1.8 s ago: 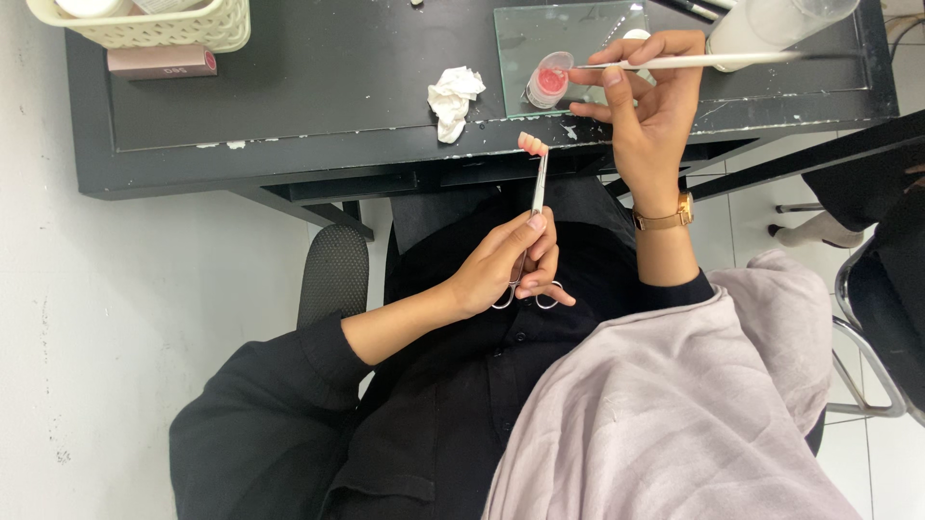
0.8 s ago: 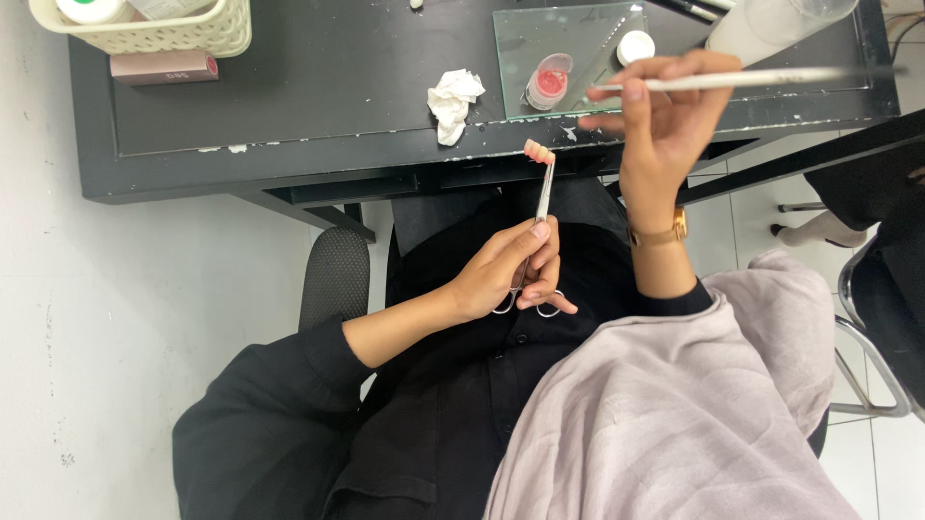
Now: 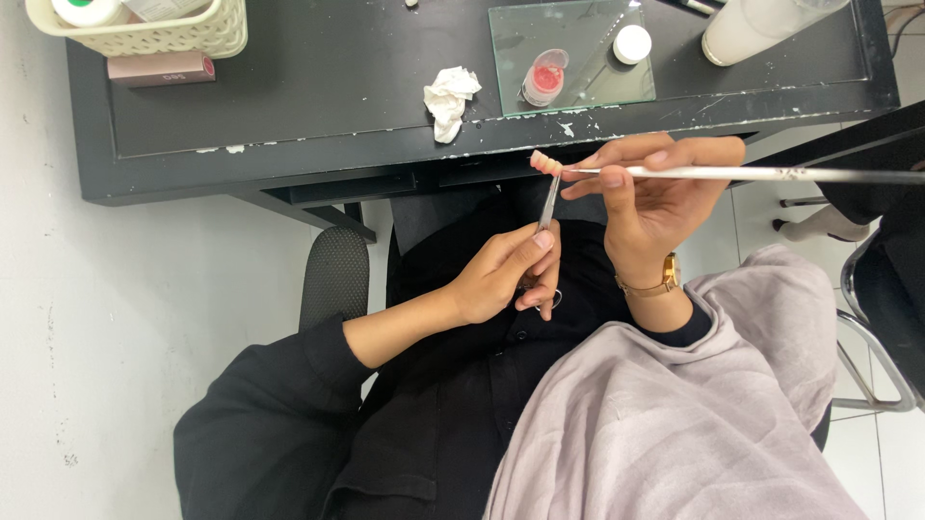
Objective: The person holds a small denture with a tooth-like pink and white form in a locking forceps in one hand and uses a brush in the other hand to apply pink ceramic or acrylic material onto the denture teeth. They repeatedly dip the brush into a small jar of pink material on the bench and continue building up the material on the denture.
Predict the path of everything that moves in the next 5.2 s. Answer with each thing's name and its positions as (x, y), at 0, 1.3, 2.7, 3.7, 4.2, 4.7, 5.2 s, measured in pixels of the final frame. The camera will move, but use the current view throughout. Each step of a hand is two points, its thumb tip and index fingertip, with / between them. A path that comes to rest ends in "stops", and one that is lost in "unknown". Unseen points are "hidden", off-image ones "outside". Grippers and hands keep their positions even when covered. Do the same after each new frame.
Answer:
white-handled brush: (752, 173) (760, 204) (756, 200) (740, 101) (702, 66) (702, 72) (700, 74)
right hand: (617, 164)/(665, 148) (613, 178)/(670, 162) (612, 180)/(668, 164) (616, 91)/(658, 89) (587, 70)/(627, 66) stops

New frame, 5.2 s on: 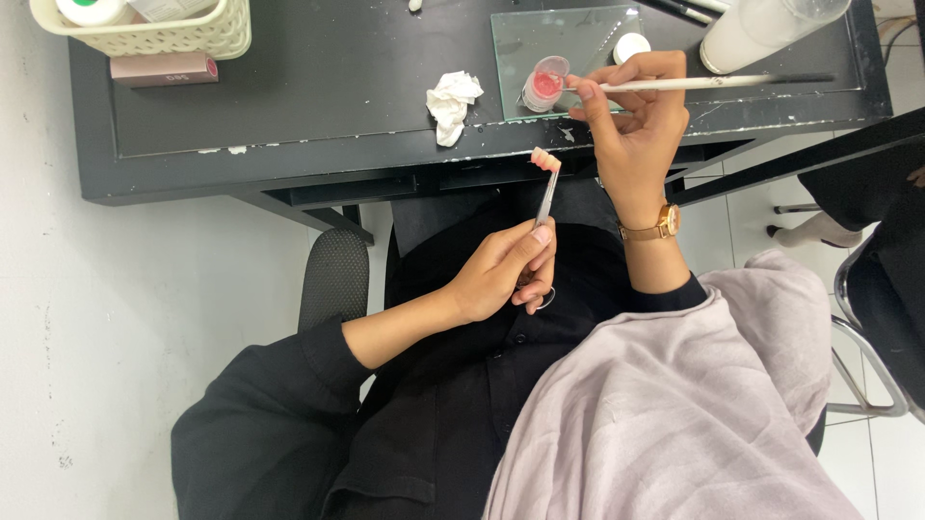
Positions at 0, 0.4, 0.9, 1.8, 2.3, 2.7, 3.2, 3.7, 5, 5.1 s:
white-handled brush: (698, 82) (748, 112) (746, 168) (747, 204) (748, 197) (747, 194) (752, 191) (722, 83) (700, 90) (702, 90)
right hand: (587, 81)/(623, 76) (625, 104)/(665, 101) (611, 153)/(656, 145) (599, 166)/(645, 161) (598, 167)/(642, 161) (600, 163)/(641, 159) (610, 156)/(650, 150) (609, 79)/(645, 77) (599, 78)/(629, 73) (602, 77)/(631, 72)

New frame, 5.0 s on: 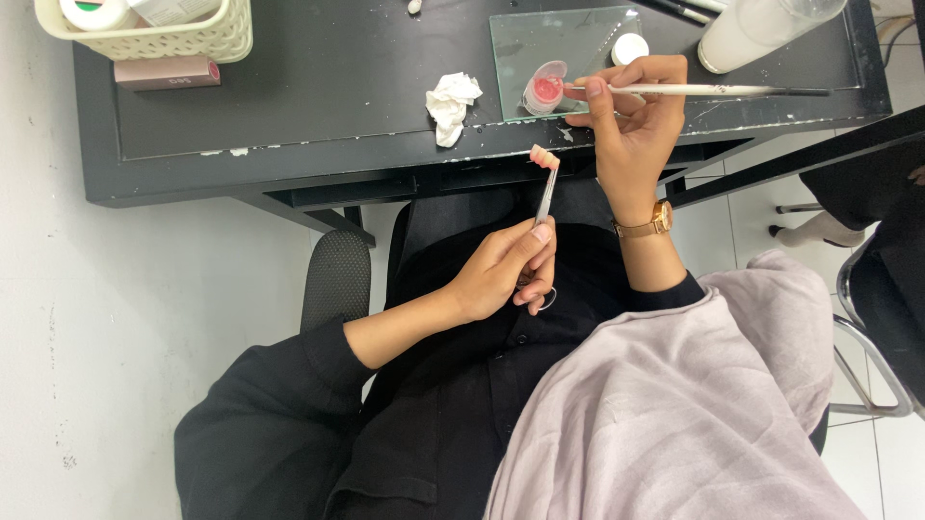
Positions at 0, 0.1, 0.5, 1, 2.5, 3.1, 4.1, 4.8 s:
white-handled brush: (695, 90) (697, 90) (697, 91) (697, 95) (746, 202) stops
right hand: (595, 79)/(624, 74) (597, 78)/(626, 73) (595, 80)/(630, 77) (597, 80)/(629, 78) (612, 168)/(649, 164) stops

